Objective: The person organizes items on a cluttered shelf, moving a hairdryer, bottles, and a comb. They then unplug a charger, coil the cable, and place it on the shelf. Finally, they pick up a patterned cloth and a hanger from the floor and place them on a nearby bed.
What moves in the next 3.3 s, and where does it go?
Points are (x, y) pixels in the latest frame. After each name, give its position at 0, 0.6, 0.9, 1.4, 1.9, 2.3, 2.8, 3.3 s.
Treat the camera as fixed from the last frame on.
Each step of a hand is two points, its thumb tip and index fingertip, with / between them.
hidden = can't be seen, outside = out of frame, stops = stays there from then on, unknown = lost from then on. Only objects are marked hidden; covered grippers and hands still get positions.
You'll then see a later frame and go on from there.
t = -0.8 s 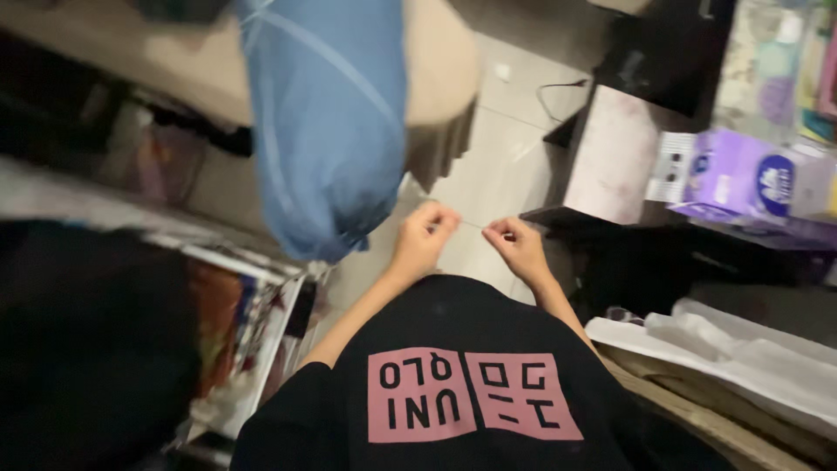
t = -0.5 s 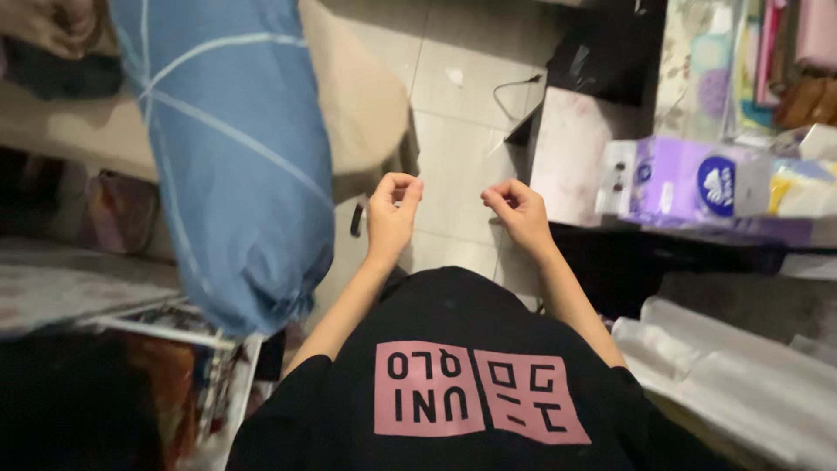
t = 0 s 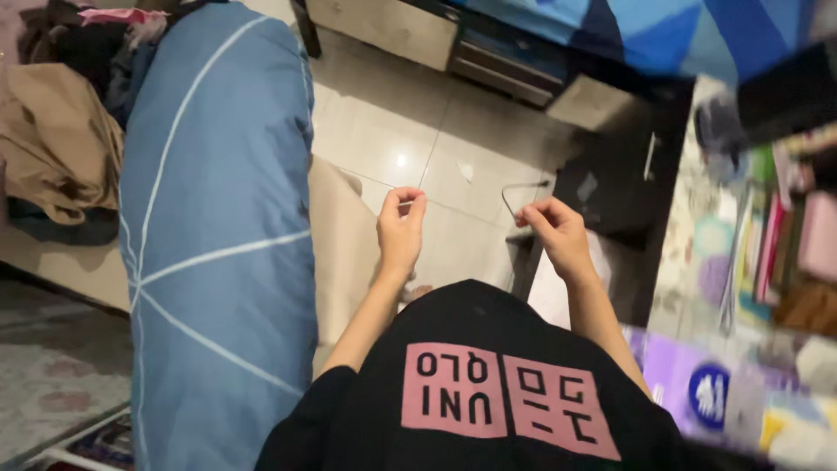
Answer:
left hand: (422, 199)/(419, 197) (377, 94)/(371, 95) outside outside outside outside outside outside
right hand: (527, 213)/(524, 216) (486, 22)/(486, 26) outside outside outside outside outside outside/(1, 50)

